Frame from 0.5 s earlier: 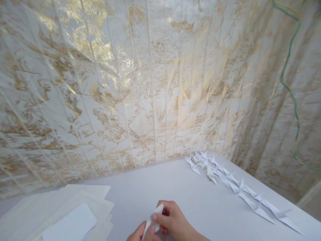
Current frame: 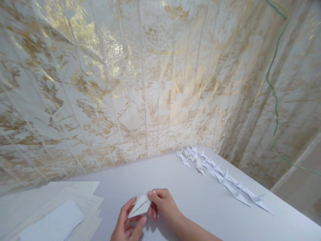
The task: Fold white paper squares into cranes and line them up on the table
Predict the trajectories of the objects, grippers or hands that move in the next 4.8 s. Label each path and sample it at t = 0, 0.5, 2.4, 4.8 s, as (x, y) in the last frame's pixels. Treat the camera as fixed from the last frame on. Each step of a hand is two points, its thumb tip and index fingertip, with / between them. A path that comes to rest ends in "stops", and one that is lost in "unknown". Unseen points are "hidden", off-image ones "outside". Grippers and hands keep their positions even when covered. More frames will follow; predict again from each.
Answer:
partly folded white paper crane: (140, 207) (134, 212) (129, 208) (140, 223)
right hand: (148, 190)/(148, 208) (140, 215)/(139, 207) (152, 188)/(155, 197) (139, 207)/(144, 214)

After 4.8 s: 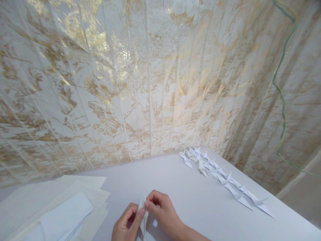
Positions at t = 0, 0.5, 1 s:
partly folded white paper crane: (143, 216) (139, 216) (138, 211)
right hand: (143, 202)/(147, 209) (142, 208)/(146, 211) (143, 211)/(144, 210)

